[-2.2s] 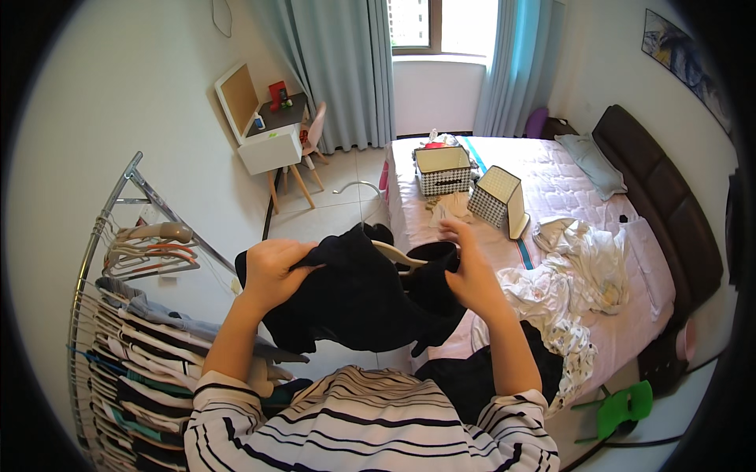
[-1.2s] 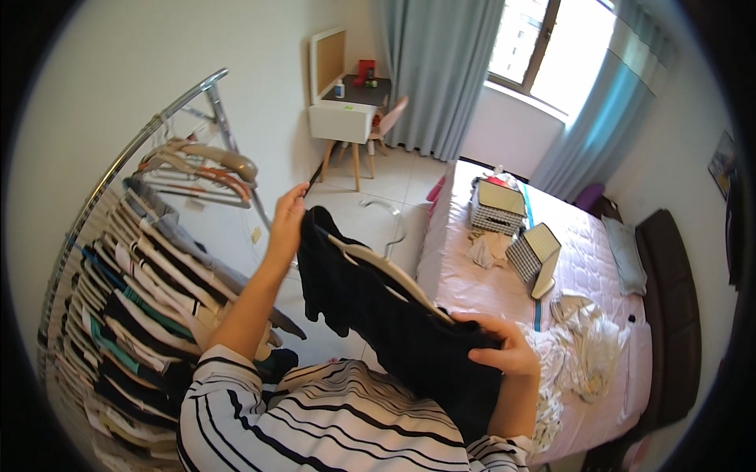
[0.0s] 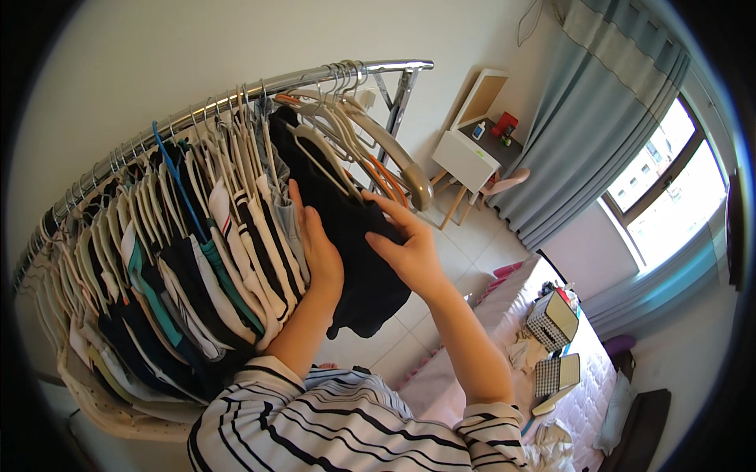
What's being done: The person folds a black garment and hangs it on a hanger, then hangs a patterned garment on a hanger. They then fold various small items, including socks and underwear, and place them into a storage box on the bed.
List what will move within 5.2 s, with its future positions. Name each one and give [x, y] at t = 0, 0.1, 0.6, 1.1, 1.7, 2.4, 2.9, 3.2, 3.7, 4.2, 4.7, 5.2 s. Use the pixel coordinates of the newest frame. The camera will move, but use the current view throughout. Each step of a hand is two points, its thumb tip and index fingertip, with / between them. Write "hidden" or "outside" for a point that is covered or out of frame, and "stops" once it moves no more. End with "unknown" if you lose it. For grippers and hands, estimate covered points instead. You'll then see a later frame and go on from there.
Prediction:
dark navy garment: [352, 242] [350, 233] [339, 225] [323, 223] [288, 229] stops
cream hanger: [319, 151] [323, 134] [298, 135] [291, 141] stops
black top: [408, 456] [408, 456] [408, 456] [408, 456] [408, 456] [408, 456] [408, 456] outside outside outside [410, 437] [434, 389]
left hand: [307, 207]/[295, 182] [308, 205]/[294, 178] [315, 208]/[311, 176] [334, 240]/[312, 202] [427, 316]/[436, 277] [461, 469]/[470, 467] [423, 466]/[433, 457] [432, 464]/[441, 451] outside [456, 458]/[453, 446] [418, 414]/[436, 403] [426, 352]/[440, 343]
right hand: [369, 239]/[366, 195] [367, 220]/[365, 176] [333, 212]/[326, 176] [332, 234]/[333, 195] [437, 314]/[457, 282] [458, 465]/[467, 463] outside outside outside outside [466, 464]/[463, 457] [496, 423]/[492, 408]

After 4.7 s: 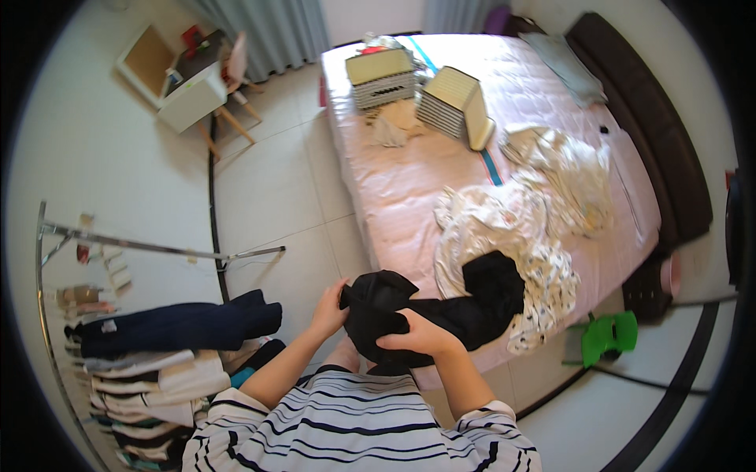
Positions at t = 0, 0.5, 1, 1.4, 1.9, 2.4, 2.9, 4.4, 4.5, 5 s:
black top: [384, 316] [288, 297] [182, 319] [158, 352] [170, 364] [171, 371] [188, 362] [180, 333] [182, 348] [187, 345]
white and grey hanger: hidden hidden hidden [78, 335] [77, 332] [72, 332] [94, 317] [214, 288] [220, 285] [250, 288]
left hand: [348, 305]/[347, 281] [234, 299]/[236, 276] [143, 304]/[156, 286] [146, 310]/[151, 300] [144, 318]/[153, 318] [143, 320]/[155, 326] [172, 319]/[180, 327] [183, 258]/[187, 245] [190, 269]/[193, 250] [213, 290]/[191, 247]
right hand: [380, 344]/[372, 337] [321, 295]/[311, 278] [224, 288]/[220, 276] [134, 313]/[116, 309] [116, 329]/[98, 314] [96, 331]/[101, 329] [166, 307]/[165, 306] [277, 284]/[279, 273] [265, 281]/[267, 271] [278, 278]/[279, 276]

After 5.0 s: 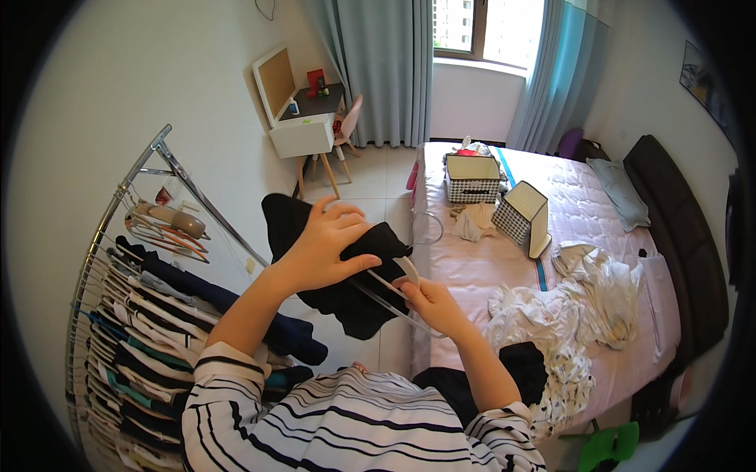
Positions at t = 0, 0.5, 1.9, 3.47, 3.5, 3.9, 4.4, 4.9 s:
black top: [345, 289] [339, 273] [350, 299] [361, 275] [361, 275] [372, 282] [358, 282] [344, 278]
white and grey hanger: [396, 277] [383, 240] [376, 255] [390, 226] [387, 228] [377, 228] [369, 224] [348, 203]
left hand: [377, 264]/[371, 231] [345, 233]/[344, 207] [343, 255]/[344, 238] [271, 185]/[275, 177] [270, 182]/[274, 174] [302, 227]/[313, 213] [284, 231]/[287, 224] [239, 200]/[257, 208]
right hand: [403, 285]/[396, 288] [397, 311]/[394, 290] [434, 285]/[425, 262] [460, 278]/[456, 261] [458, 281]/[453, 265] [461, 246]/[456, 249] [466, 272]/[461, 233] [484, 280]/[462, 244]

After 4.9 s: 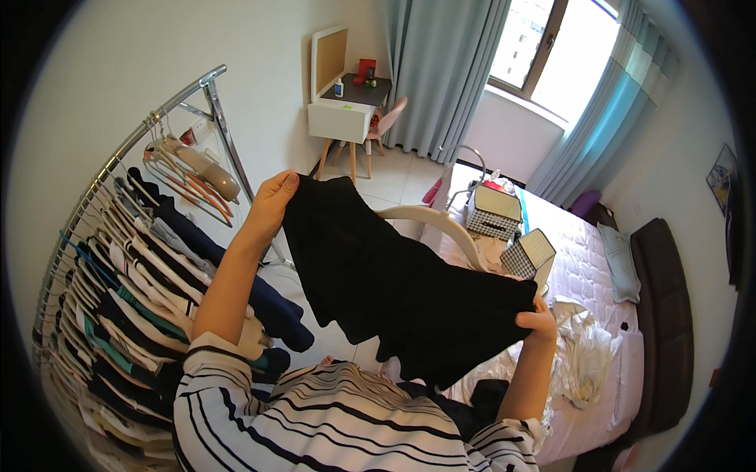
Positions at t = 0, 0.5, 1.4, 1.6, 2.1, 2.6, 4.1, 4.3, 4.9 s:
black top: [396, 289] [369, 314] [257, 212] [246, 209] [222, 220] [202, 252] stops
white and grey hanger: [431, 221] [311, 259] [158, 161] [147, 167] [152, 181] stops
black garment: [478, 404] [478, 404] [478, 404] [478, 404] [478, 404] [478, 404] [478, 404] [478, 404] [519, 401]
left hand: [295, 174]/[310, 188] [251, 244]/[241, 228] [178, 203]/[174, 186] [176, 210]/[171, 192] [186, 236]/[177, 219] [218, 265]/[194, 247] [439, 419]/[448, 407] [441, 419]/[449, 401] [429, 428]/[430, 431]
right hand: [517, 321]/[502, 282] [415, 346]/[389, 299] [207, 214]/[191, 181] [189, 209]/[174, 179] [196, 233]/[174, 201] [221, 253]/[197, 226] [442, 423]/[449, 421] [441, 427]/[448, 425] [464, 429]/[467, 426]

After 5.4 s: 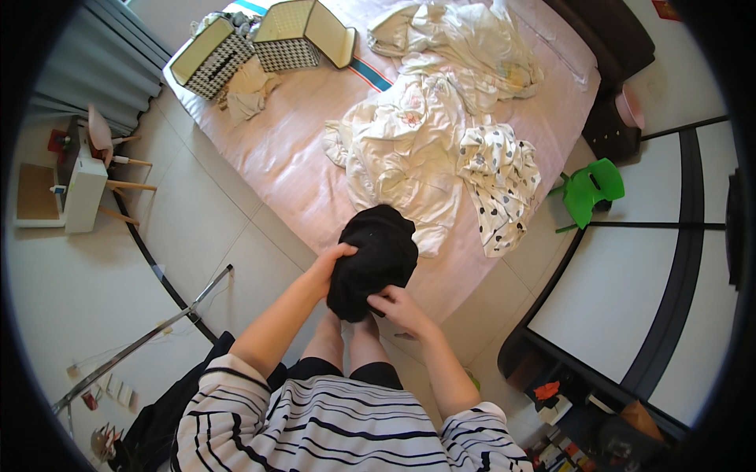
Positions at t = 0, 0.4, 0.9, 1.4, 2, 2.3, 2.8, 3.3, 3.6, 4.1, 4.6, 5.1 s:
black garment: [374, 260] [311, 262] [217, 291] [158, 390] [149, 388] [139, 396] [154, 451] [156, 448] [158, 451] [148, 443] [116, 405] [110, 389]
white and orange hanger: [108, 446] [108, 446] [108, 446] [108, 446] [108, 446] [108, 446] [108, 446] [109, 452] [105, 457] [97, 446] [71, 322] [105, 362]
left hand: [355, 251]/[368, 251] [330, 352]/[343, 330] [191, 354]/[170, 313] [138, 374]/[128, 357] [137, 373]/[133, 367] [134, 411]/[125, 397] [135, 441]/[126, 435] [136, 439]/[128, 431] [137, 440]/[134, 434] [139, 435]/[121, 418] [117, 407]/[93, 387] [111, 392]/[81, 368]
right hand: [371, 297]/[369, 289] [365, 250]/[335, 254] [247, 253]/[230, 251] [141, 378]/[117, 346] [96, 372]/[92, 368] [100, 356]/[98, 353] [121, 451]/[116, 454] [125, 438]/[114, 430] [114, 445]/[116, 441] [107, 406]/[108, 406] [133, 300]/[122, 292] [136, 294]/[134, 295]

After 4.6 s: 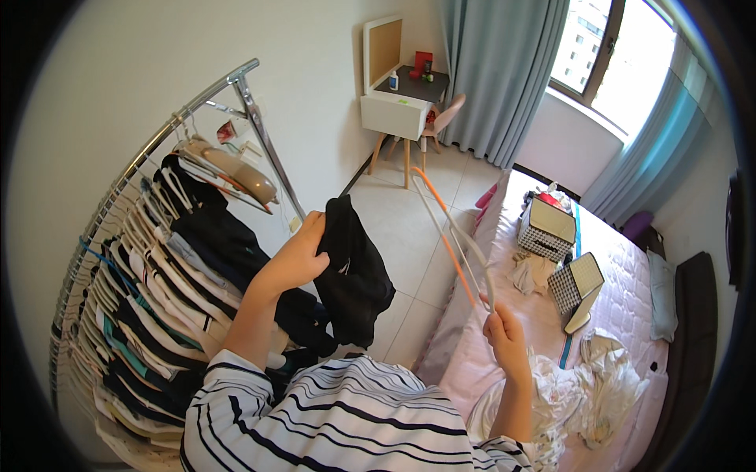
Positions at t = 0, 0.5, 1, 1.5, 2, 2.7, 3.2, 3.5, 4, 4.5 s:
black garment: [352, 271] [370, 267] [380, 280] [365, 265] [390, 284] [418, 305] [405, 296] [390, 302] stops
white and orange hanger: [455, 238] [437, 289] [408, 277] [459, 291] [426, 285] [415, 262] [463, 294] [443, 285] [408, 273] [394, 266]
left hand: [323, 253]/[337, 216] [341, 247]/[357, 201] [382, 257]/[398, 210] [339, 226]/[344, 178] [389, 267]/[401, 216] [407, 267]/[420, 248] [407, 255]/[411, 247] [373, 255]/[379, 246] [315, 237]/[306, 231] [296, 245]/[287, 239]
right hand: [490, 318]/[483, 299] [507, 331]/[495, 321] [443, 295]/[434, 288] [520, 326]/[505, 318] [455, 308]/[444, 305] [449, 309]/[441, 306] [414, 292]/[422, 276] [431, 290]/[428, 283] [488, 291]/[482, 286] [499, 288]/[494, 281]

